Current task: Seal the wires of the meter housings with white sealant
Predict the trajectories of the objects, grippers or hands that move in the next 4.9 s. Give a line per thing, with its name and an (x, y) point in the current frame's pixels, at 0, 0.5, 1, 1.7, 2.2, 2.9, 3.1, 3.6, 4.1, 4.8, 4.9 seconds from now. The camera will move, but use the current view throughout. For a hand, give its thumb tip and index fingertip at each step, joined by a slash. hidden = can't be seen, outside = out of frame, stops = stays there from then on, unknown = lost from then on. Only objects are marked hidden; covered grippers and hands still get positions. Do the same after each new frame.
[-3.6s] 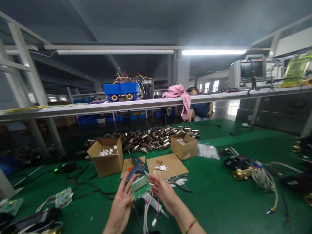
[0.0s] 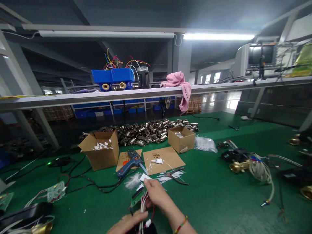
green circuit board with display: (137, 197) (134, 209) (131, 223) stops
small white wiping cloth: (159, 161) (158, 160) (163, 176) outside outside outside outside outside outside outside outside
right hand: (144, 178)/(143, 185) (157, 159)/(159, 156) (160, 175)/(159, 179) outside outside outside outside outside outside outside outside

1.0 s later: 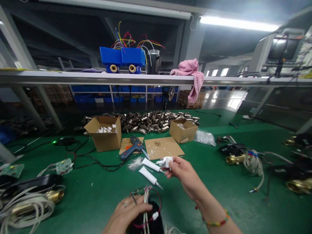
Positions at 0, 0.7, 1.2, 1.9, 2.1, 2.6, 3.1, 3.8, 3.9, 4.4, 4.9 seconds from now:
small white wiping cloth: (167, 162) outside outside outside outside outside outside outside outside outside outside
right hand: (165, 160)/(162, 165) outside outside outside outside outside outside outside outside outside outside

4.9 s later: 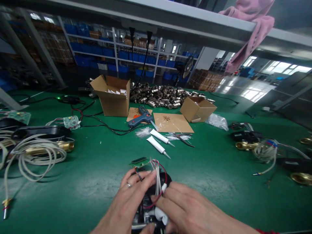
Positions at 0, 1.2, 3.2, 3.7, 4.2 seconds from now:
black meter housing with brass pipe and grey cables: (150, 205) (151, 202) (159, 204) (158, 203) (157, 198)
small white wiping cloth: (161, 214) (158, 214) hidden (173, 212) (175, 212)
left hand: (158, 223)/(157, 175) (156, 217)/(155, 173) (150, 216)/(163, 186) (151, 216)/(164, 188) (144, 212)/(172, 203)
right hand: (160, 216)/(153, 210) (162, 208)/(153, 210) unknown

